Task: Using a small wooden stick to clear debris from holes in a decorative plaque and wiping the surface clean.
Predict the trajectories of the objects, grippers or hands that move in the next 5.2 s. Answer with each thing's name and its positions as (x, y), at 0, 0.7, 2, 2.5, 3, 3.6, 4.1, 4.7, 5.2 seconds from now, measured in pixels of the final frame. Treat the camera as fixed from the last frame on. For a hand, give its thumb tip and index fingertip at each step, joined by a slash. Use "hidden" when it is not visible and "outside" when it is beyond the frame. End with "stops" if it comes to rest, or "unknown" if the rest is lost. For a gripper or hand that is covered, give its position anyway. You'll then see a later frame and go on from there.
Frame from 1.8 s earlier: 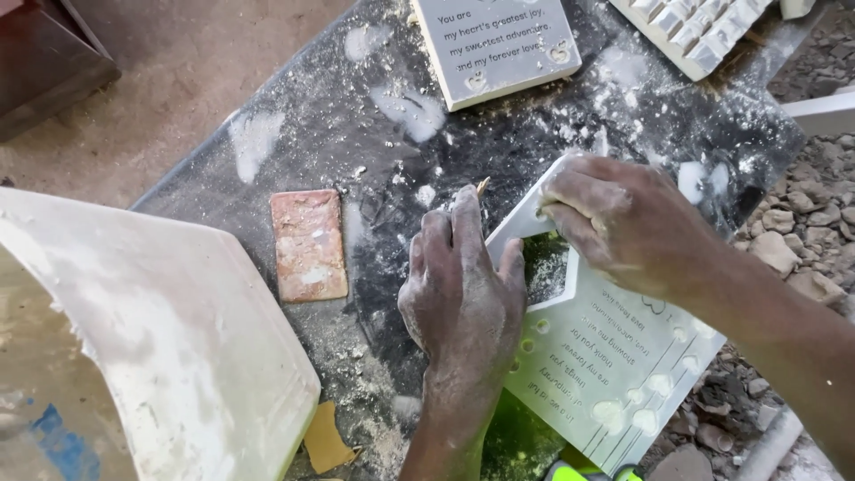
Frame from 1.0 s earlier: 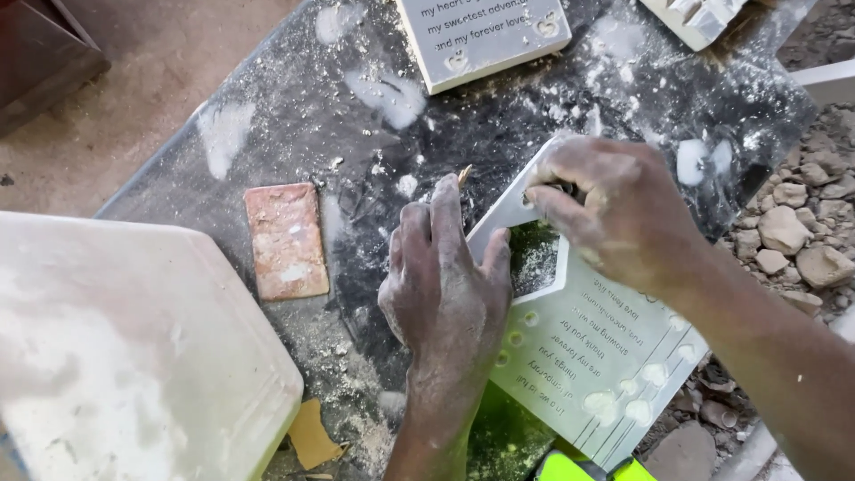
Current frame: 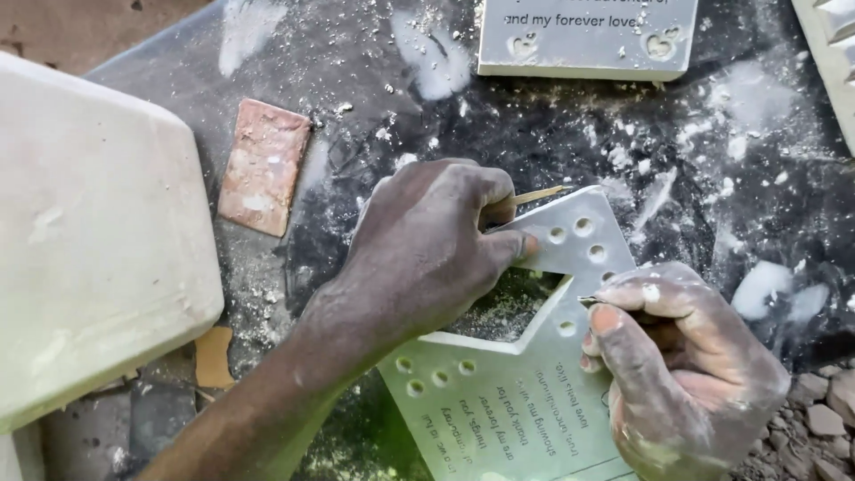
engraved grey plaque with diamond cutout: (528, 363) (528, 385) (469, 353) (484, 360) (472, 366) (475, 372) (470, 371) (466, 375) (464, 365)
small wooden stick: (521, 199) (379, 277) (359, 280) (365, 279) (351, 278) (346, 280) (341, 278) (334, 279) (326, 268)
small folded piece of sandpaper: (590, 301) (600, 291) (425, 282) (421, 277) (412, 303) (396, 301) (393, 299) (405, 306) (383, 299)
left hand: (541, 245)/(509, 234) (396, 294)/(380, 272) (415, 395)/(360, 298) (418, 394)/(368, 299) (404, 391)/(355, 297) (405, 389)/(343, 297) (408, 383)/(327, 303) (396, 390)/(336, 295) (395, 381)/(330, 297)
right hand: (600, 309)/(603, 300) (609, 306)/(620, 261) (429, 286)/(439, 287) (421, 279)/(425, 300) (423, 298)/(431, 302) (397, 300)/(404, 290) (390, 302)/(398, 289) (406, 309)/(410, 304) (389, 313)/(386, 306)

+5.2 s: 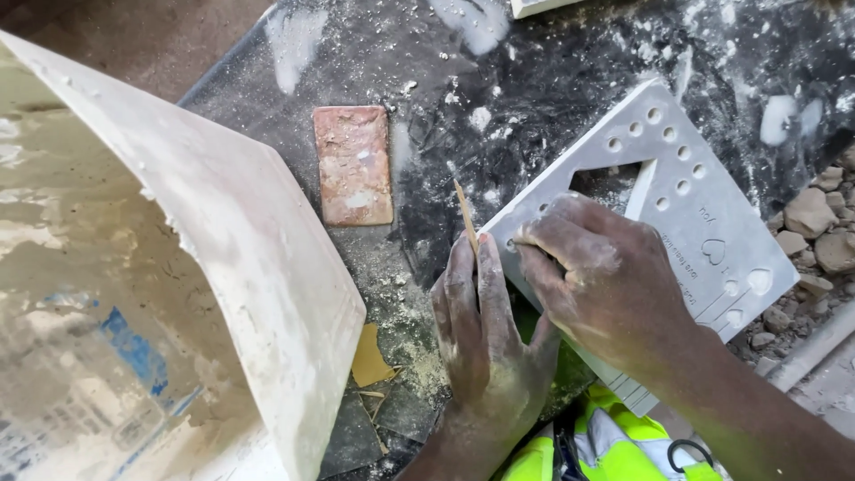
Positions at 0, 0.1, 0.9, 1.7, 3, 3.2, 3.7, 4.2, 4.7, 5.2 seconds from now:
engraved grey plaque with diamond cutout: (639, 247) (640, 251) (641, 249) (643, 258) (646, 263) (641, 259) (647, 266) (651, 269) stops
small folded piece of sandpaper: (516, 242) (513, 253) (544, 265) (529, 262) (547, 282) (541, 283) (545, 288) (559, 301) (560, 308) (618, 281)
left hand: (569, 295)/(491, 248) (569, 295)/(490, 249) (556, 296)/(485, 242) (536, 301)/(485, 249) (542, 308)/(488, 248) (541, 308)/(483, 248) (538, 314)/(485, 252) (557, 319)/(487, 250) (553, 316)/(487, 247) (560, 319)/(487, 248)
right hand: (522, 253)/(524, 244) (514, 257)/(520, 253) (543, 263)/(549, 261) (528, 273)/(539, 264) (546, 294)/(555, 285) (541, 293)/(551, 278) (541, 296)/(549, 282) (562, 314)/(570, 302) (561, 312)/(565, 297) (621, 289)/(623, 279)

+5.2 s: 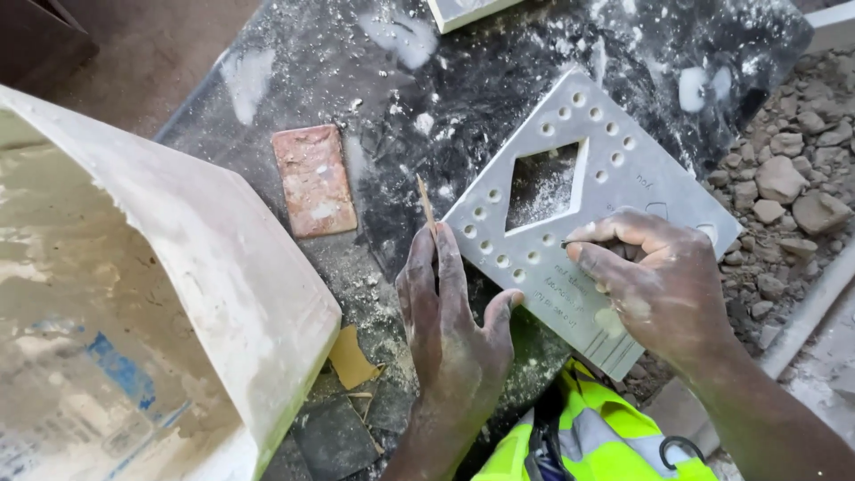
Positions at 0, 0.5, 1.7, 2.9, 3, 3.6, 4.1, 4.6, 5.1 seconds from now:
small wooden stick: (430, 218) (432, 216) (441, 210) (505, 174) stops
small folded piece of sandpaper: (568, 243) (532, 256) (554, 229) (607, 167) (605, 157) (644, 126) (623, 147) (637, 126) (642, 122)
left hand: (520, 286)/(439, 227) (520, 285)/(440, 227) (523, 283)/(444, 225) (585, 238)/(506, 185) (584, 237)/(505, 183) (578, 243)/(503, 186) (582, 237)/(505, 181) (584, 236)/(506, 179) (574, 245)/(507, 177)
right hand: (571, 249)/(573, 241) (532, 262)/(532, 247) (551, 240)/(560, 244) (599, 170)/(603, 158) (605, 159)/(610, 156) (656, 124)/(649, 116) (618, 157)/(620, 144) (642, 129)/(642, 118) (640, 126)/(647, 117)

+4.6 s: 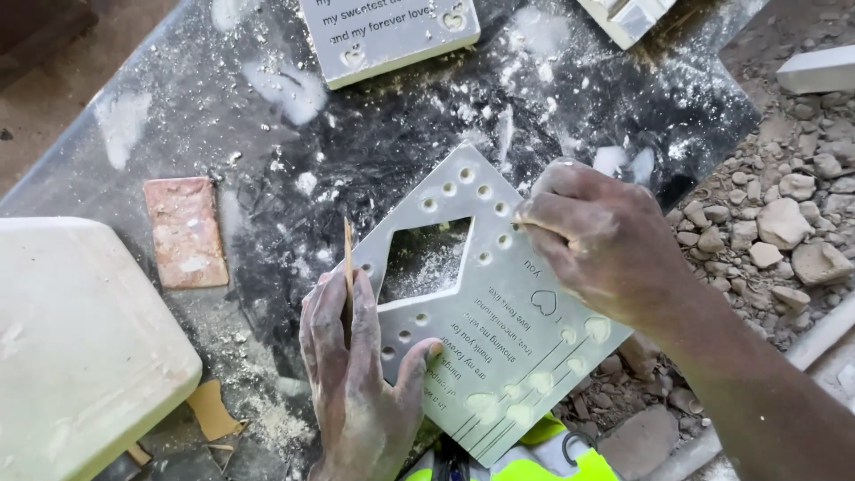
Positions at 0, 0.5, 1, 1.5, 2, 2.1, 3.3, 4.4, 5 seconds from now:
engraved grey plaque with diamond cutout: (480, 306) (475, 308) (479, 307) (470, 316) (471, 305) (468, 313) (468, 313) (460, 306) (456, 306)
small wooden stick: (349, 265) (346, 263) (341, 266) (338, 287) (336, 295) (337, 302) (297, 261) (253, 283) (253, 283)
small folded piece of sandpaper: (520, 222) (523, 219) (506, 238) (454, 272) (474, 296) (460, 347) (533, 275) (460, 191) (456, 183)
left hand: (437, 339)/(359, 271) (439, 339)/(356, 272) (432, 339)/(351, 281) (410, 374)/(340, 322) (397, 402)/(327, 367) (405, 412)/(348, 361) (296, 282)/(285, 273) (409, 229)/(391, 192) (407, 226)/(383, 190)
right hand: (527, 225)/(524, 215) (522, 222)/(527, 216) (512, 235)/(510, 241) (450, 286)/(450, 257) (481, 291)/(479, 292) (468, 326)/(468, 319) (531, 286)/(529, 279) (461, 195)/(462, 186) (461, 192)/(458, 171)

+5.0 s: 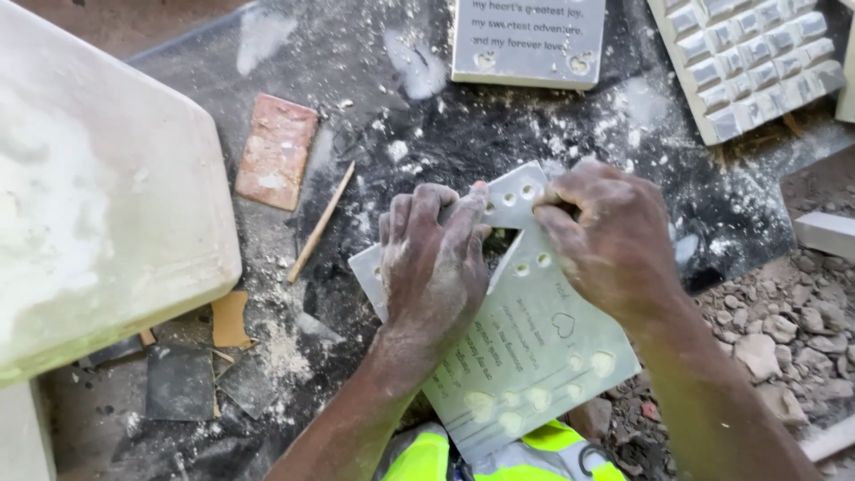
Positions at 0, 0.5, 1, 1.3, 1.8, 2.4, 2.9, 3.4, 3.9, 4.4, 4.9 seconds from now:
small folded piece of sandpaper: (537, 204) (539, 205) (637, 255) (641, 354) (671, 390) (650, 381) (651, 378) (574, 416) (551, 435) (510, 449) outside
left hand: (485, 225)/(478, 186) (485, 227)/(480, 194) (478, 221)/(480, 192) (461, 214)/(483, 194) (447, 226)/(475, 186) (451, 224)/(457, 181) (461, 215)/(464, 185) (457, 213)/(464, 183) (458, 212)/(460, 198) (462, 212)/(459, 181) (455, 221)/(455, 180)
right hand: (539, 213)/(542, 195) (540, 214)/(543, 200) (642, 263)/(642, 255) (645, 361)/(647, 353) (672, 398)/(675, 395) (658, 389)/(650, 387) (654, 393)/(637, 396) (586, 422)/(570, 433) (581, 429)/(573, 427) (525, 448)/(530, 460) outside

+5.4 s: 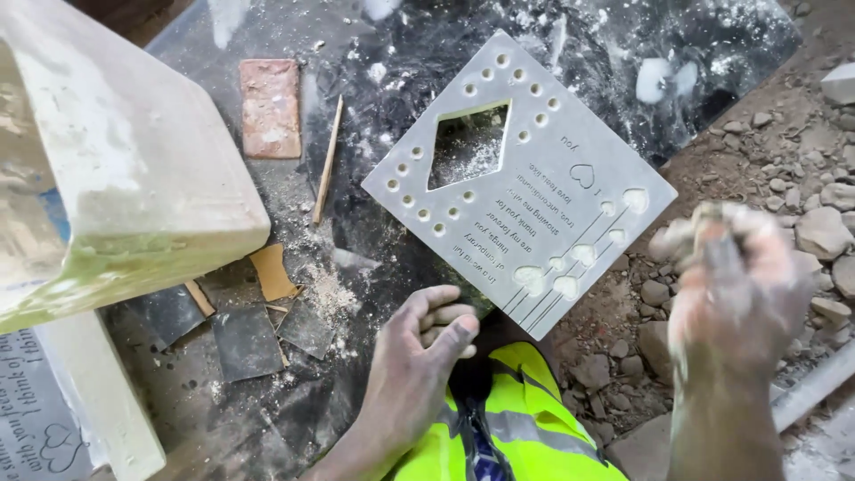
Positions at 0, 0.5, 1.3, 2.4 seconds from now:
engraved grey plaque with diamond cutout: (518, 187) (520, 200) (498, 130) (481, 178)
small folded piece of sandpaper: (705, 216) (652, 162) (628, 187) (553, 189)
left hand: (472, 313)/(460, 286) (477, 256)/(433, 254) (371, 137)/(403, 120) (388, 141)/(396, 137)
right hand: (707, 218)/(699, 218) (665, 169)/(660, 167) (626, 225)/(622, 199) (557, 204)/(562, 182)

